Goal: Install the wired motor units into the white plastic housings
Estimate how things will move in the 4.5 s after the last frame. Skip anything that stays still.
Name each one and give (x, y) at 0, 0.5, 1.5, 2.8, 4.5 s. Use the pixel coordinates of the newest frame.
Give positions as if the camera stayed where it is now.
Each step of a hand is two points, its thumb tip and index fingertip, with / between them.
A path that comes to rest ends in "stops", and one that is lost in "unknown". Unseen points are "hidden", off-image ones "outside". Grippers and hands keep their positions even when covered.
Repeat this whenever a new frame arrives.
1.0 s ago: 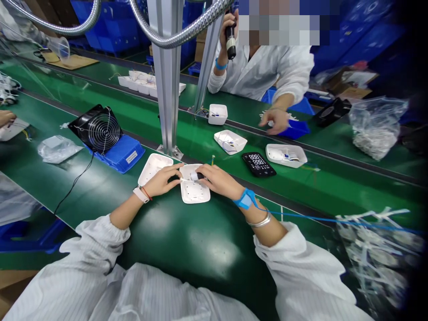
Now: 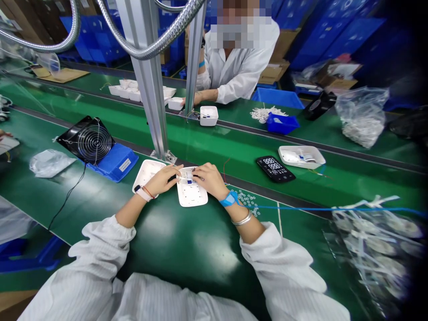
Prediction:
white plastic housing: (192, 188) (191, 187) (192, 187) (191, 195) (194, 212)
white housing with fitted motor: hidden hidden (62, 217) (101, 221) hidden
left hand: (180, 179)/(182, 178) (178, 181)/(179, 178) (180, 180)/(182, 178) (104, 223)/(95, 213) unknown
right hand: (192, 177)/(191, 175) (193, 179)/(192, 174) (188, 180)/(185, 178) (186, 187)/(185, 190) (188, 207)/(189, 210)

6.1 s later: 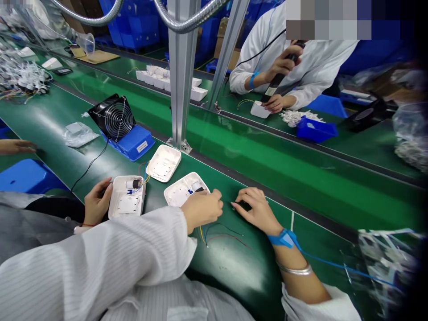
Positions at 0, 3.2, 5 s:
white housing with fitted motor: (127, 197) (101, 194) (121, 198)
left hand: (211, 195)/(210, 197) (216, 156)/(206, 172) (115, 184)/(120, 188)
right hand: (234, 203)/(237, 203) (237, 213)/(236, 213) (237, 213)/(237, 212)

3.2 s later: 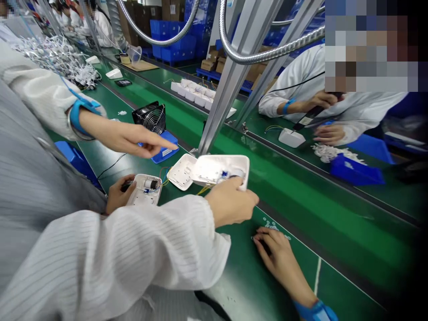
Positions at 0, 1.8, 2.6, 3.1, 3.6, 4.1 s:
white housing with fitted motor: (145, 191) (143, 195) (237, 210) (334, 158) (328, 151) (341, 158)
white plastic housing: (182, 171) (182, 171) (182, 171) (190, 173) (194, 176) (217, 199)
left hand: (254, 179)/(242, 192) (140, 181)/(143, 185) (239, 184)/(243, 182) (193, 174)/(198, 169) (199, 179)/(202, 172) (225, 201)/(229, 199)
right hand: (256, 240)/(254, 240) (255, 240)/(254, 240) (249, 201)/(245, 189) (339, 160)/(332, 161) (338, 155)/(334, 156) (395, 286)/(379, 274)

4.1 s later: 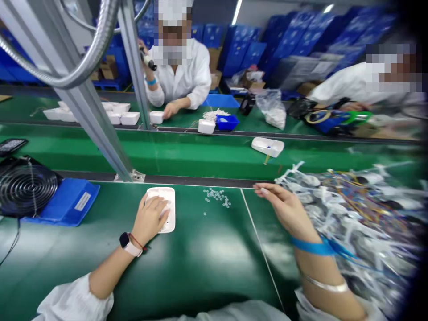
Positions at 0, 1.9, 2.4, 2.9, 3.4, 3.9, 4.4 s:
wired motor unit with tubes: hidden hidden hidden (207, 288) (203, 263) (200, 250) (202, 251)

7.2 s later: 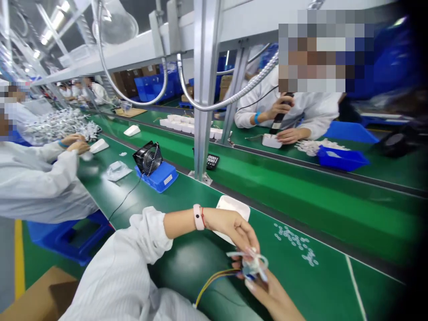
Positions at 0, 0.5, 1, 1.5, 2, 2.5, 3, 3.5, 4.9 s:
white plastic housing: (233, 214) (233, 214) (231, 220) (231, 220) (237, 228) stops
wired motor unit with tubes: (251, 267) (256, 238) (239, 208) (236, 206) (238, 212) (232, 212) (256, 211) (236, 257) (221, 256)
left hand: (254, 256)/(258, 256) (242, 220)/(245, 222) (221, 199)/(222, 198) (224, 199)/(226, 199) (225, 209)/(227, 207) (225, 212)/(226, 210) (252, 203)/(253, 204) (234, 235)/(232, 238) (223, 231)/(224, 231)
right hand: (249, 281)/(237, 255) (256, 247)/(253, 240) (249, 212)/(245, 211) (248, 213)/(243, 210) (242, 215)/(241, 213) (234, 215)/(229, 211) (252, 216)/(250, 210) (261, 242)/(263, 239) (237, 226)/(235, 223)

